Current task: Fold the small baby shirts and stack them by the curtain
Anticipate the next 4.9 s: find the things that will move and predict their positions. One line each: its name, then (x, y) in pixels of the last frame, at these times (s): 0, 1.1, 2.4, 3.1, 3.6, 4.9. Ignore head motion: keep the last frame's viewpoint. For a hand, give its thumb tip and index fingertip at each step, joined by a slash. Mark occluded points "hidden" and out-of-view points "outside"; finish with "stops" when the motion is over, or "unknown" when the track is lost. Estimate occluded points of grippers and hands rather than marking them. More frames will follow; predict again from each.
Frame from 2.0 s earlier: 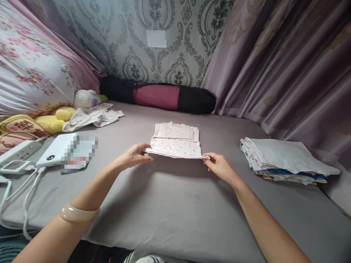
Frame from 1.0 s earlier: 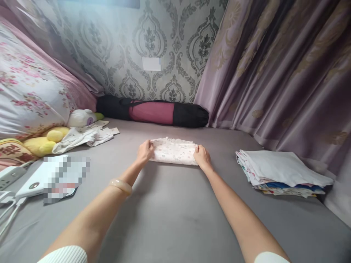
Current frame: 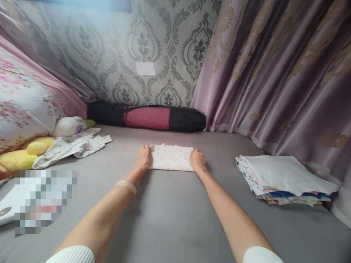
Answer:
pale pink patterned baby shirt: (171, 158) (170, 157) (170, 168) stops
left hand: (150, 149)/(150, 150) (161, 162)/(161, 165) (166, 164)/(167, 159) (164, 164)/(161, 157) (163, 164)/(156, 156) (158, 166)/(156, 157)
right hand: (193, 152)/(195, 153) (173, 166)/(170, 163) (167, 166)/(166, 157) (169, 165)/(175, 156) (178, 165)/(185, 157) (184, 165)/(188, 158)

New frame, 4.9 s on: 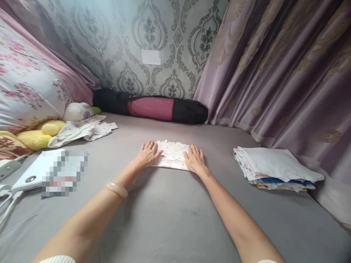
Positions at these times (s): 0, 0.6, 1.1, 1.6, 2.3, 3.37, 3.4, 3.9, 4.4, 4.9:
left hand: (161, 152)/(159, 145) (166, 152)/(162, 145) (169, 153)/(165, 146) (170, 154)/(170, 148) (163, 153)/(165, 147) (166, 155)/(166, 151) (165, 155)/(165, 151) (161, 152)/(160, 150) (159, 151)/(157, 150) (150, 148)/(151, 146)
right hand: (185, 153)/(189, 147) (180, 153)/(185, 146) (175, 153)/(179, 146) (173, 153)/(174, 146) (168, 152)/(168, 145) (173, 151)/(175, 144) (174, 151)/(175, 143) (177, 151)/(180, 144) (185, 150)/(190, 146) (178, 151)/(181, 145)

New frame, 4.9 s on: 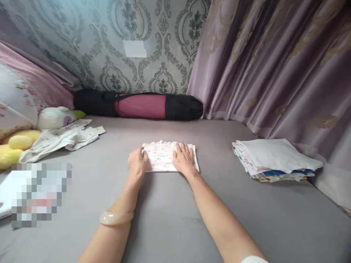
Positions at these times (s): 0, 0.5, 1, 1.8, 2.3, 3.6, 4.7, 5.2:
left hand: (144, 152)/(144, 148) (140, 153)/(142, 148) (139, 154)/(141, 148) (135, 150)/(136, 147) (135, 151)/(136, 147) (135, 148)/(137, 144) (160, 155)/(161, 152) (159, 154)/(160, 148)
right hand: (175, 151)/(177, 144) (165, 153)/(167, 144) (164, 154)/(167, 146) (153, 152)/(157, 144) (145, 154)/(150, 145) (142, 154)/(145, 146) (165, 156)/(166, 147) (178, 150)/(181, 143)

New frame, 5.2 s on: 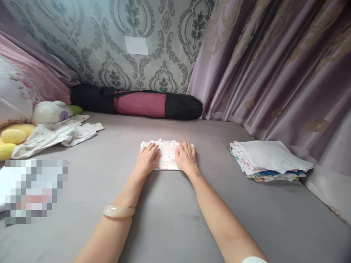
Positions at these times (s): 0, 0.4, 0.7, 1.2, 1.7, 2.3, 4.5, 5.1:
left hand: (158, 152)/(159, 147) (160, 153)/(157, 146) (157, 148)/(156, 147) (150, 145)/(152, 143) (149, 146)/(151, 144) (149, 142)/(149, 143) (153, 150)/(159, 150) (170, 154)/(171, 147)
right hand: (177, 149)/(180, 142) (178, 150)/(180, 143) (181, 149)/(181, 143) (190, 147)/(187, 143) (190, 147)/(186, 141) (191, 145)/(187, 143) (188, 152)/(183, 151) (174, 154)/(172, 145)

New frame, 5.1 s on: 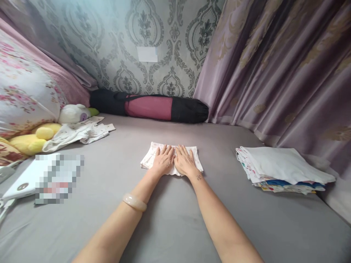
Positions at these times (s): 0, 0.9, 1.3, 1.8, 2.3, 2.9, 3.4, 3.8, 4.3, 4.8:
left hand: (174, 156)/(175, 149) (170, 154)/(173, 148) (169, 153)/(167, 147) (168, 153)/(166, 148) (164, 152)/(160, 147) (161, 151)/(158, 146) (158, 151)/(157, 146) (158, 151)/(157, 147) (166, 154)/(163, 148) (160, 148)/(162, 146)

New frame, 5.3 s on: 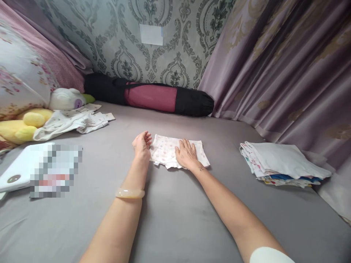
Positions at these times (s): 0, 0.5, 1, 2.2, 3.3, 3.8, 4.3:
left hand: (147, 133)/(147, 133) (144, 135)/(144, 134) (142, 135)/(142, 134) (138, 133)/(138, 132) (135, 133)/(135, 132) (160, 133)/(161, 133) (167, 142)/(169, 141)
right hand: (177, 147)/(180, 141) (169, 147)/(172, 140) (167, 147)/(170, 140) (153, 145)/(157, 136) (147, 147)/(151, 140) (166, 149)/(168, 140) (168, 150)/(170, 141)

